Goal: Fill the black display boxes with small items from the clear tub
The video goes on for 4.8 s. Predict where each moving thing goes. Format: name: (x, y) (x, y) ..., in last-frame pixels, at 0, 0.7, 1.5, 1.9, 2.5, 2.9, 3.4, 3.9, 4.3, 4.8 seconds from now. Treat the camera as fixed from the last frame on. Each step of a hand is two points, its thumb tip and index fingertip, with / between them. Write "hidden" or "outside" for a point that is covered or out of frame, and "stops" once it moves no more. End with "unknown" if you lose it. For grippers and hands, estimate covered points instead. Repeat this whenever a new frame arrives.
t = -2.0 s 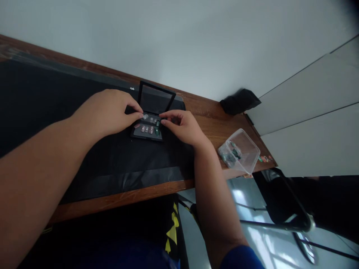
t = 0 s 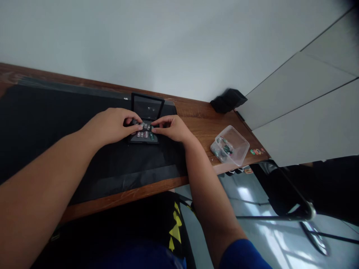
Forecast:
black display box with decorated nails: (145, 124) (145, 124) (145, 123) (145, 124) (142, 133) (143, 134) (143, 133) (144, 134) (145, 116) (144, 111)
strip of decorated false nails: (146, 126) (144, 126) (144, 126) (144, 126) (144, 126) (144, 126) (143, 129) (145, 129) (147, 111) (145, 105)
left hand: (142, 126)/(139, 125) (136, 112)/(125, 103) (134, 129)/(122, 128) (137, 122)/(135, 105) (129, 124)/(133, 123) (139, 131)/(138, 120) (139, 144)/(137, 118) (139, 142)/(137, 118) (144, 117)/(139, 117) (151, 123)/(144, 118)
right hand: (149, 131)/(149, 127) (167, 98)/(170, 105) (160, 107)/(166, 97) (153, 112)/(155, 108) (157, 131)/(154, 130) (152, 133)/(150, 121) (147, 151)/(145, 119) (149, 153)/(143, 120) (145, 138)/(149, 98) (139, 134)/(154, 90)

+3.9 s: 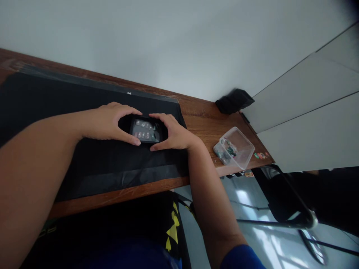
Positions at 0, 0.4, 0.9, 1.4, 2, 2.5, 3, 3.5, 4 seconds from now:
black display box with decorated nails: (146, 131) (148, 111) (148, 106) (148, 102) (152, 100) (151, 105) (154, 107) (154, 107) (158, 110)
strip of decorated false nails: (147, 126) (150, 106) (149, 100) (147, 97) (152, 94) (151, 98) (153, 100) (154, 100) (158, 103)
left hand: (141, 138)/(140, 114) (147, 113)/(142, 112) (154, 119)/(146, 114) (154, 116)/(146, 111) (153, 111)/(145, 107) (150, 116)/(145, 108) (148, 125)/(148, 111) (150, 124)/(149, 113) (155, 122)/(152, 114)
right hand: (150, 151)/(146, 116) (147, 135)/(153, 93) (141, 130)/(159, 85) (147, 117)/(156, 115) (153, 114)/(160, 113) (155, 113)/(160, 113) (158, 113)/(163, 113) (158, 110)/(163, 111) (153, 116)/(160, 114)

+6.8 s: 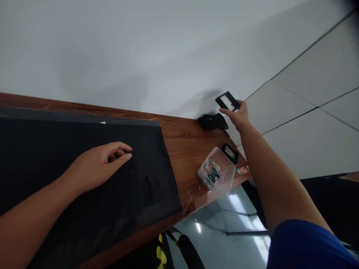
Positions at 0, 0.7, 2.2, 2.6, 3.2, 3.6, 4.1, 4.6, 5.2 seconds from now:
black display box with clear windows: (228, 102) hidden (98, 141) (101, 143) (123, 143) (120, 148) (104, 143) stops
left hand: (132, 154)/(129, 154) (73, 153)/(136, 134) (124, 140)/(118, 131) (108, 139)/(94, 109) (127, 151)/(125, 138) (137, 161)/(133, 143) (129, 151)/(113, 133) (129, 150)/(114, 136) (127, 148)/(116, 136)
right hand: (219, 110)/(232, 101) (122, 181)/(122, 113) (133, 136)/(141, 117) (127, 130)/(130, 115) (144, 122)/(143, 116) (158, 128)/(166, 112) unknown

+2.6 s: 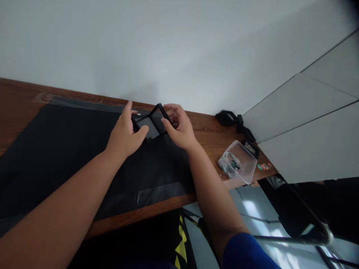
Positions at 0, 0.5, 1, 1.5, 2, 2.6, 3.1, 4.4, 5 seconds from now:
black display box with clear windows: (153, 123) (161, 128) (160, 131) (151, 126) stops
clear strip with small false nail: hidden hidden hidden hidden hidden (210, 141) (156, 122) (151, 125) (151, 129)
left hand: (145, 127)/(134, 102) (157, 138)/(153, 128) (165, 147)/(160, 133) (160, 138)/(145, 124) (160, 137)/(145, 126) (160, 134)/(147, 126) (149, 127)/(154, 118) (142, 125)/(142, 129) (143, 127)/(142, 128)
right hand: (162, 119)/(163, 107) (171, 114)/(170, 110) (185, 118)/(191, 105) unknown

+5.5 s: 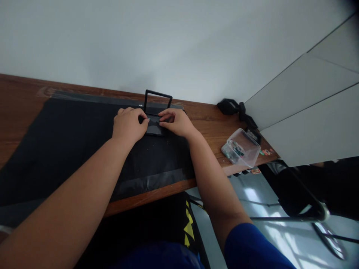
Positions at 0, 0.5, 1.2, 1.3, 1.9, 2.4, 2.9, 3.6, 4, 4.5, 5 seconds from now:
left hand: (146, 120)/(145, 120) (148, 119)/(146, 121) (150, 120)/(149, 117) (150, 120)/(149, 118) (149, 121)/(149, 119) (152, 119)/(153, 116) (150, 117)/(152, 115) (147, 119)/(149, 117) stops
right hand: (161, 124)/(157, 116) (160, 125)/(157, 118) (159, 126)/(156, 116) (159, 126)/(156, 117) (156, 130)/(155, 120) (156, 120)/(155, 107) (155, 118)/(156, 111) (150, 124)/(149, 116) (150, 124)/(149, 115) (150, 124)/(151, 117) (155, 119)/(153, 112)

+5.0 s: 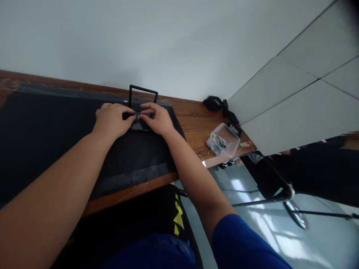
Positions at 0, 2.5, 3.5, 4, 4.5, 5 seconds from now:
right hand: (140, 116)/(138, 108) (152, 107)/(156, 104) (139, 122)/(141, 116) (139, 124)/(138, 122) (145, 121)/(142, 121) (140, 122)/(147, 124)

